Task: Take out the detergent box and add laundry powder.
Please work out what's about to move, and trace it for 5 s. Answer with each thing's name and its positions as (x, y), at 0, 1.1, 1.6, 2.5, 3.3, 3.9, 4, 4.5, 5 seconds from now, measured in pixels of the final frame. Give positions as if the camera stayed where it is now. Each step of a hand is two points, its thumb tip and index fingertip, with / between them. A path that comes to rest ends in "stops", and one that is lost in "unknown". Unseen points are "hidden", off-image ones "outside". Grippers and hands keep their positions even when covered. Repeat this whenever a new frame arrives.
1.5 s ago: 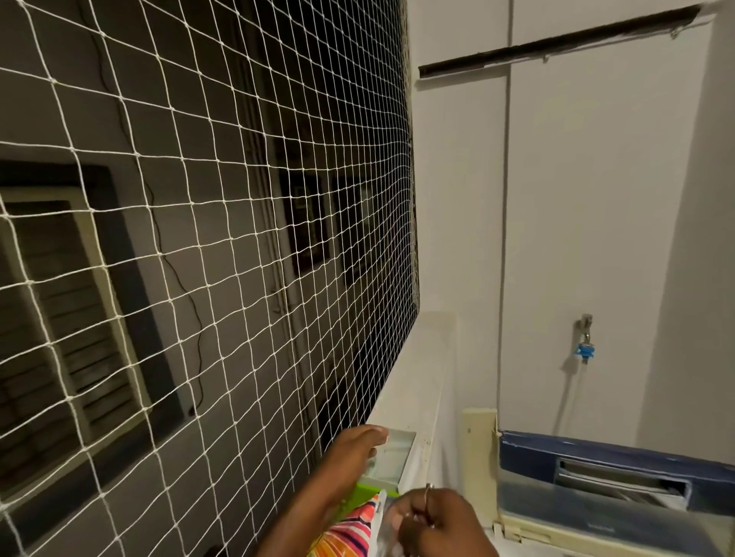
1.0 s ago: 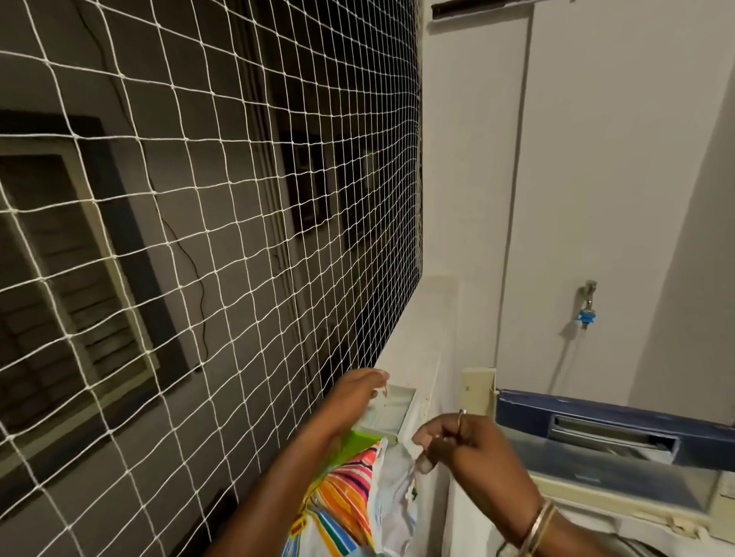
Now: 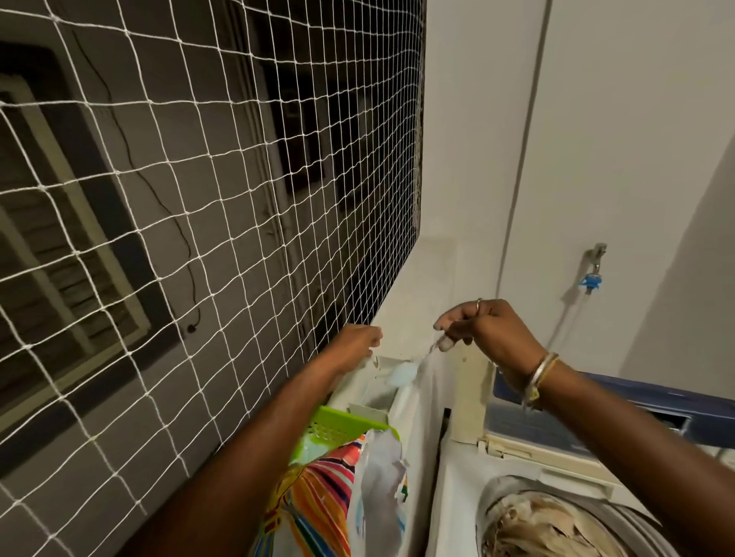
white detergent drawer: (377, 387) (378, 389) (378, 387) (381, 393) (390, 403) (422, 406) (389, 378) (417, 371) (411, 376)
small detergent spoon: (410, 369) (402, 373) (404, 358) (430, 450) (395, 475) hidden hidden hidden hidden
left hand: (378, 333)/(383, 338) (383, 342)/(380, 355) (381, 336)/(382, 352) (387, 331)/(385, 331) (411, 334)/(409, 340) (455, 297)/(446, 309) (440, 301)/(429, 306) (397, 362)/(363, 358) (394, 389)/(354, 390)
right hand: (455, 330)/(439, 329) (430, 340)/(419, 347) (435, 335)/(419, 341) (495, 402)/(481, 398) (425, 436)/(425, 424) (443, 380)/(435, 384) (446, 370)/(441, 375) (418, 356)/(416, 350) (420, 363)/(420, 366)

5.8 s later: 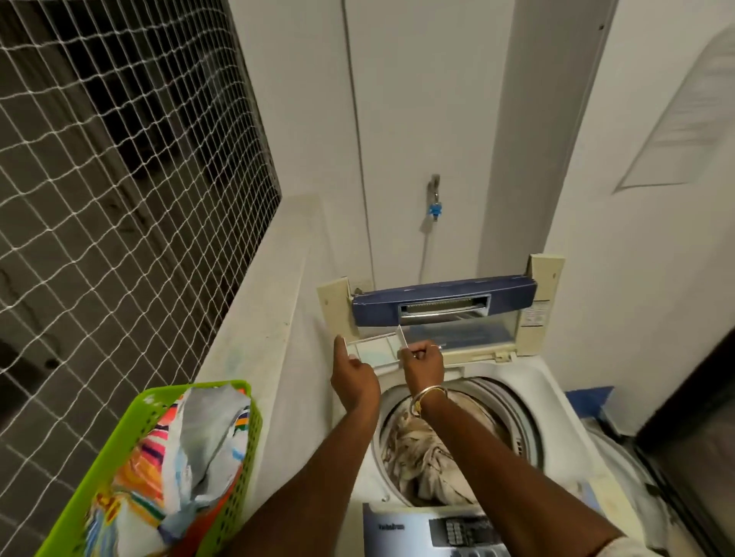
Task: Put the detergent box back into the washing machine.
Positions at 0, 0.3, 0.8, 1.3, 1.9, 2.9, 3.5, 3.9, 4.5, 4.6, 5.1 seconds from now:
white detergent drawer: (377, 350) (416, 366) (441, 389) (444, 392) (443, 388) stops
left hand: (352, 362)/(336, 339) (391, 367)/(386, 360) (418, 382)/(420, 383) (423, 385)/(420, 386) (422, 379)/(420, 381) (419, 376)/(420, 382) (418, 377)/(417, 380) (420, 377)/(416, 376) (420, 381)/(415, 381) (420, 381)/(414, 381) (419, 378)/(413, 376)
right hand: (403, 353)/(407, 352) (444, 374)/(445, 368) (464, 382)/(462, 383) (466, 386)/(464, 391) (466, 382)/(463, 381) (464, 374)/(459, 379) (465, 373)/(460, 383) stops

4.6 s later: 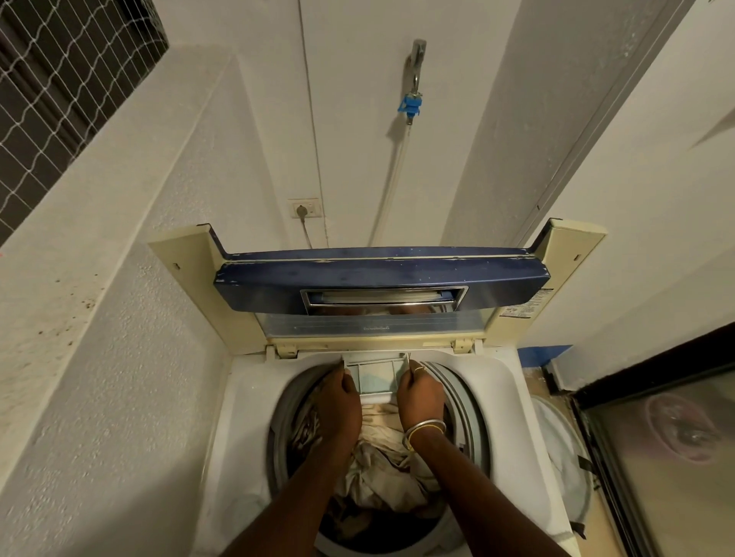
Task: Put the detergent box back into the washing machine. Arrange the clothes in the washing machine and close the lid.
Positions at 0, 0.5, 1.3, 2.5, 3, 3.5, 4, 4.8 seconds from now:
white detergent drawer: (377, 377) (376, 376) (376, 374) hidden (374, 358) stops
beige laundry bundle: (379, 462) (379, 462) (379, 462) (379, 462) (379, 462) (379, 462) (368, 445) (361, 452)

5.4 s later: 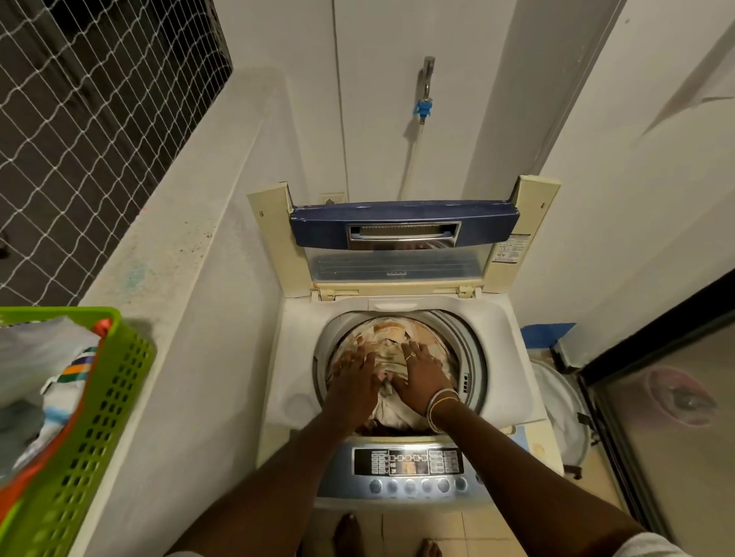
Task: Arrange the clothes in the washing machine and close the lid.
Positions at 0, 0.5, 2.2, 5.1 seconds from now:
beige laundry bundle: (390, 373) (406, 378) (393, 375) (384, 382)
left hand: (380, 376)/(372, 349) (386, 379)/(380, 352) (390, 373)/(367, 352) (375, 389)/(374, 370)
right hand: (392, 375)/(404, 343) (407, 384)/(417, 345) (389, 379)/(414, 332) (420, 382)/(413, 371)

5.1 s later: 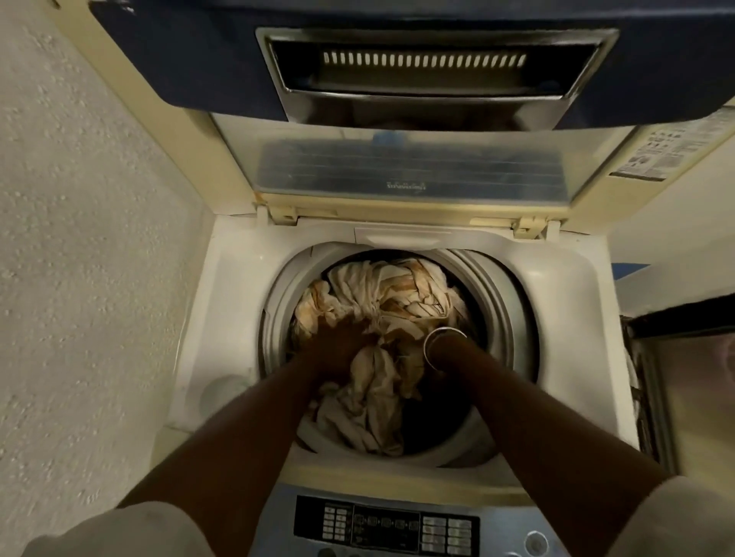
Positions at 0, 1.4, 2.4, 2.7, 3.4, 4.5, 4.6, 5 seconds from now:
beige laundry bundle: (377, 345) (368, 462) stops
blue and cream washing machine lid: (419, 103) (426, 114) (429, 202) (413, 282) (401, 339) (394, 375) stops
left hand: (361, 356)/(365, 324) (343, 201)/(368, 67) (338, 331)/(346, 291) (336, 445)/(338, 429) (323, 528)/(355, 518) outside outside outside
right hand: (427, 353)/(420, 333) (390, 202)/(423, 80) (399, 311)/(453, 284) (389, 485)/(433, 441) (424, 533)/(408, 486) outside outside outside

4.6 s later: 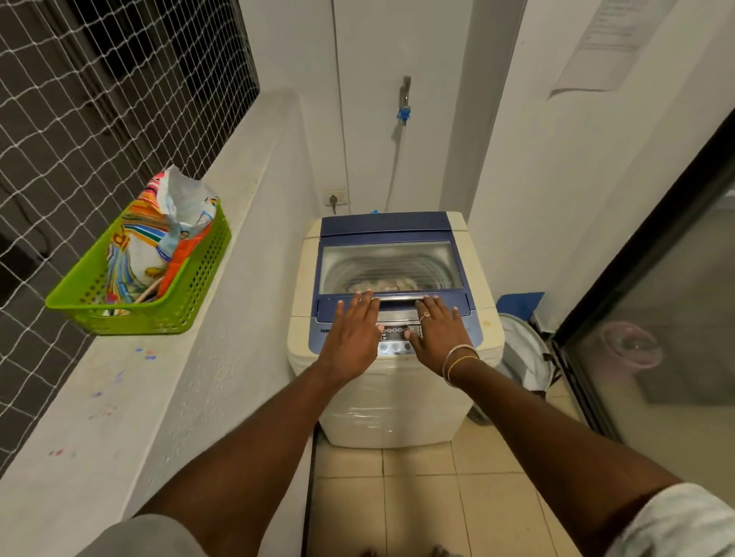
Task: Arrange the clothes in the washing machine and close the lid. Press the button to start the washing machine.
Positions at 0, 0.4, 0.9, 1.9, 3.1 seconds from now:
left hand: (379, 327)/(375, 297) (393, 325)/(386, 296) (396, 326)/(386, 296) (431, 377)/(422, 350) (399, 372)/(391, 346)
right hand: (408, 328)/(419, 299) (411, 322)/(422, 295) (404, 325)/(415, 298) (438, 356)/(449, 331) (410, 353)/(417, 332)

